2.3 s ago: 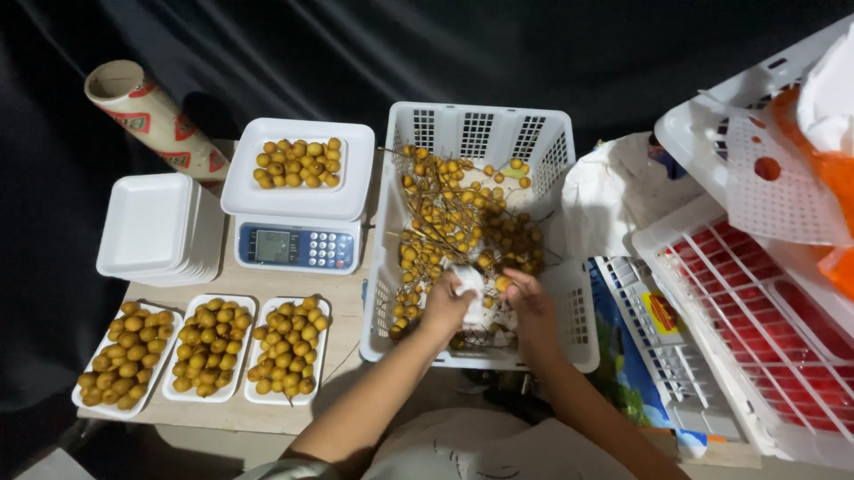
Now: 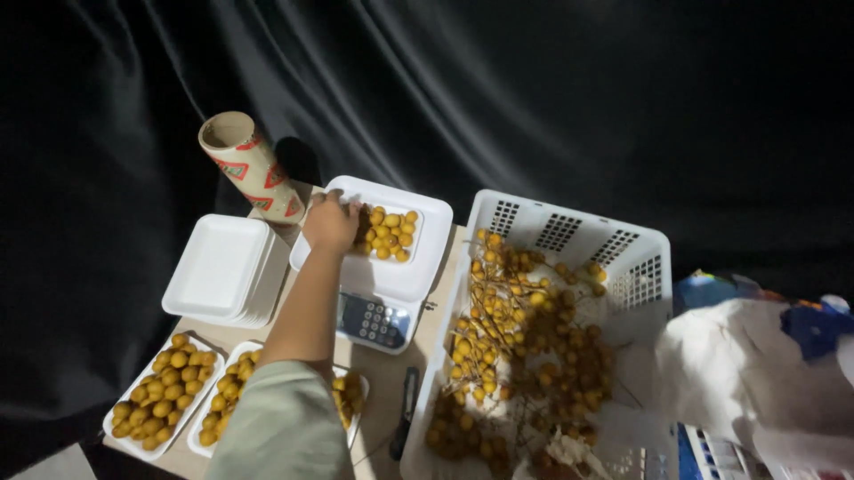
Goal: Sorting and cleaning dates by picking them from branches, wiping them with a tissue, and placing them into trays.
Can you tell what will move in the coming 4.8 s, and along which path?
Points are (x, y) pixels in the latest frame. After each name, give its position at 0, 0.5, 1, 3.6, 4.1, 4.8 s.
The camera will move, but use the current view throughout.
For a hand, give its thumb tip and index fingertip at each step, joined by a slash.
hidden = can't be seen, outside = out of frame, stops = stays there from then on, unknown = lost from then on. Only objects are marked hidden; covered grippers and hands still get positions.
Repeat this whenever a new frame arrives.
white tissue: (576, 455) (624, 464) (593, 460) hidden hidden (539, 396)
left hand: (356, 205)/(344, 196) (480, 343)/(497, 333) (477, 403)/(480, 413) unknown
right hand: (543, 445)/(547, 429) (627, 466)/(633, 459) (618, 467)/(619, 467) unknown

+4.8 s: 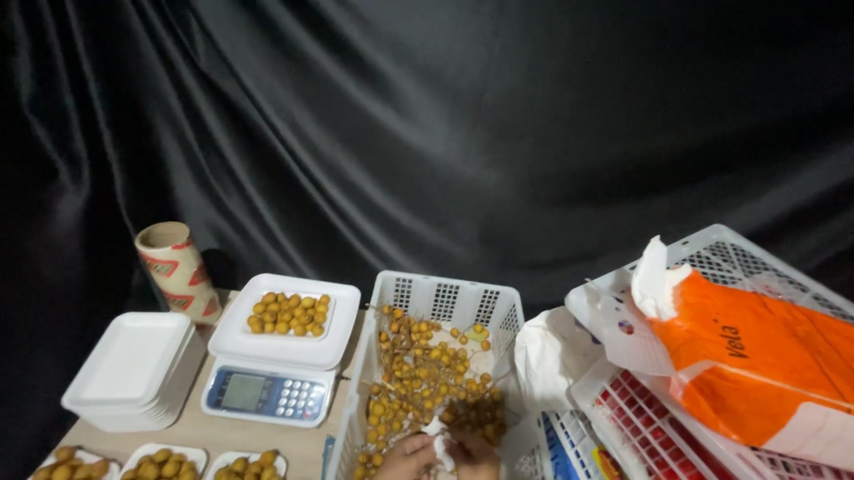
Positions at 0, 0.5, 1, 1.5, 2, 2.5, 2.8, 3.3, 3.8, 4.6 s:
white tissue: (439, 441) (455, 454) (457, 460) (460, 454) (449, 443) (449, 436) (444, 437) (453, 444) (457, 447) (456, 454)
round yellow date: hidden hidden hidden (453, 455) (447, 451) (441, 448) (435, 446) (443, 451) hidden hidden
left hand: (439, 437)/(445, 443) (446, 448)/(446, 453) (451, 458)/(450, 450) (454, 455)/(453, 443) (447, 456)/(441, 446) (451, 458)/(443, 439) (447, 453)/(441, 433) (447, 465)/(442, 443) (451, 461)/(446, 441) (450, 455)/(440, 445)
right hand: (449, 438)/(449, 434) (465, 441)/(464, 434) (462, 441)/(460, 435) (472, 437)/(470, 430) (448, 439)/(463, 460) (448, 432)/(457, 450) (434, 448)/(439, 442) (440, 446)/(448, 448) (443, 440)/(448, 439) (444, 440)/(450, 441)

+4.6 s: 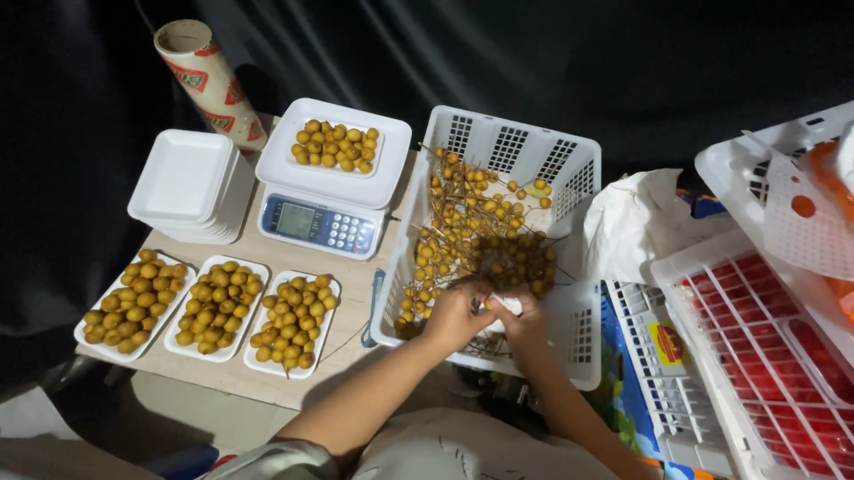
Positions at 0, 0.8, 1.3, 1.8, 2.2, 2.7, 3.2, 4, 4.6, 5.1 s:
white tissue: (504, 307) (553, 335) (551, 330) (557, 324) (552, 329) (558, 304) (569, 332) (564, 332) (558, 330) (496, 317)
round yellow date: hidden hidden hidden hidden hidden hidden hidden hidden (461, 263) (452, 293)
left hand: (499, 308)/(489, 297) (340, 151)/(323, 137) (330, 128)/(320, 130) (448, 221)/(452, 231) (437, 267)/(432, 270) (482, 287)/(490, 265) (474, 329)/(463, 322) (478, 246)/(480, 255) (465, 272)/(471, 259) (453, 280)/(459, 278)
right hand: (494, 293)/(500, 294) (549, 337)/(550, 321) (543, 333)/(548, 322) (564, 330)/(564, 328) (554, 330)/(552, 326) (561, 305)/(560, 301) (579, 336)/(576, 327) (579, 336)/(567, 333) (573, 325)/(564, 310) (503, 297)/(500, 289)

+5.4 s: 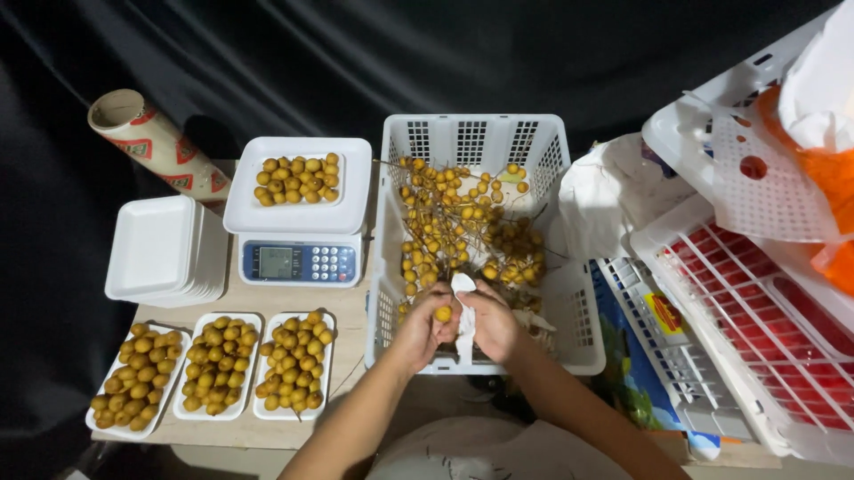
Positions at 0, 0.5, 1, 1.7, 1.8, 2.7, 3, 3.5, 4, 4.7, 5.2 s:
white tissue: (464, 315) (478, 338) (492, 311) (504, 320) (504, 314) (486, 305) (509, 318) (511, 320) (512, 322) (491, 296) (498, 296)
round yellow date: hidden hidden (457, 304) hidden hidden hidden hidden (493, 289) (491, 294) stops
round yellow date: (443, 313) (465, 331) (474, 281) (482, 274) hidden hidden hidden hidden hidden hidden hidden
left hand: (448, 296)/(450, 297) (480, 313)/(476, 320) (474, 315)/(472, 293) (465, 293)/(464, 286) (462, 296)/(467, 287) (469, 307)/(474, 306) (488, 311)/(495, 321) (485, 300)/(486, 279) (494, 306)/(474, 276) (488, 303)/(486, 283) (488, 301)/(488, 290)
right hand: (458, 293)/(460, 287) (456, 293)/(470, 308) (482, 280)/(474, 284) (497, 278)/(485, 267) (493, 275)/(484, 266) (457, 304)/(457, 286) (479, 298)/(481, 296) (508, 268)/(486, 269) (494, 255)/(485, 260) (496, 287)/(488, 310) (499, 284)/(496, 289)

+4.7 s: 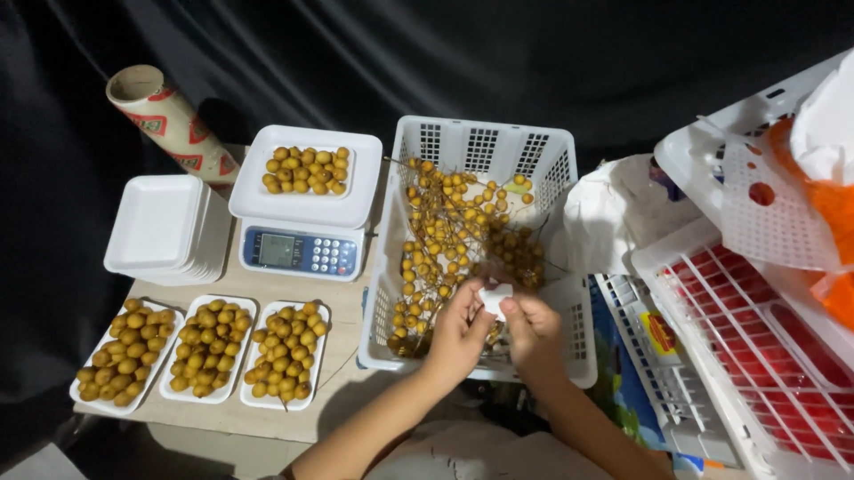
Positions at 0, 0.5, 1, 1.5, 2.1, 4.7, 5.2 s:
white tissue: (496, 300) (504, 301) (507, 293) (502, 292) (499, 296) (511, 324) (537, 332)
left hand: (493, 307)/(492, 287) (494, 305)/(494, 294) (507, 324)/(500, 306) (499, 313)/(492, 297) (475, 295)/(484, 284) (290, 158)/(285, 145) (455, 268)/(490, 259)
right hand: (503, 291)/(492, 313) (506, 288)/(502, 293) (510, 292)/(514, 299) (504, 292)/(509, 289) (493, 301)/(506, 297) (516, 343)/(511, 333) (544, 318)/(544, 318)

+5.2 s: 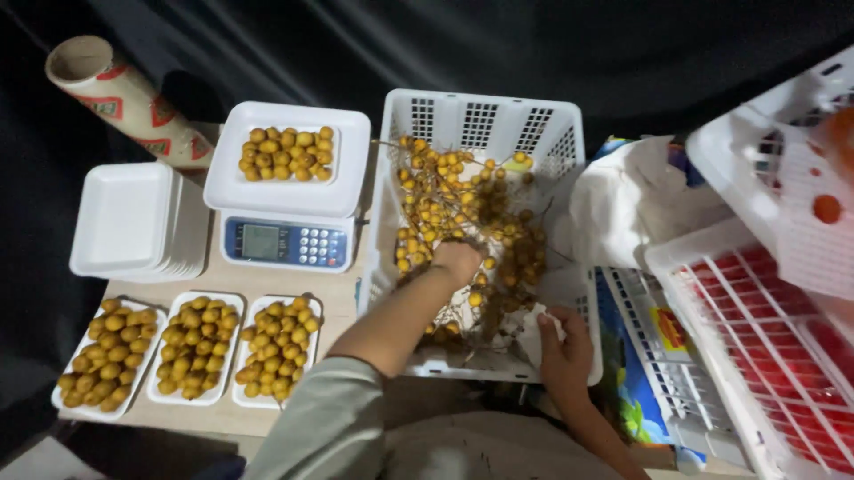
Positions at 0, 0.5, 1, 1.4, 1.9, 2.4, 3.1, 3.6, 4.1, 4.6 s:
white tissue: (536, 332) (518, 319) (481, 286) (487, 280) (468, 284) (471, 277) (477, 285) stops
round yellow date: hidden (486, 264) hidden hidden hidden (471, 301) hidden hidden (469, 302) (469, 277)
left hand: (450, 259)/(486, 247) (477, 254)/(477, 253) (469, 282)/(471, 274) (476, 279)/(466, 279) (467, 278)/(471, 280) (461, 275)/(464, 275) (476, 287)/(477, 282) (473, 285)/(476, 281) (473, 281)/(473, 273) (462, 272)/(470, 267)
right hand: (545, 318)/(544, 317) (537, 305)/(539, 304) (475, 288)/(476, 276) (481, 283)/(484, 266) (476, 298)/(466, 275) (475, 283)/(476, 281) (483, 277)/(481, 278) (483, 276)/(481, 280) (479, 283)/(475, 286) (482, 279)/(483, 270)

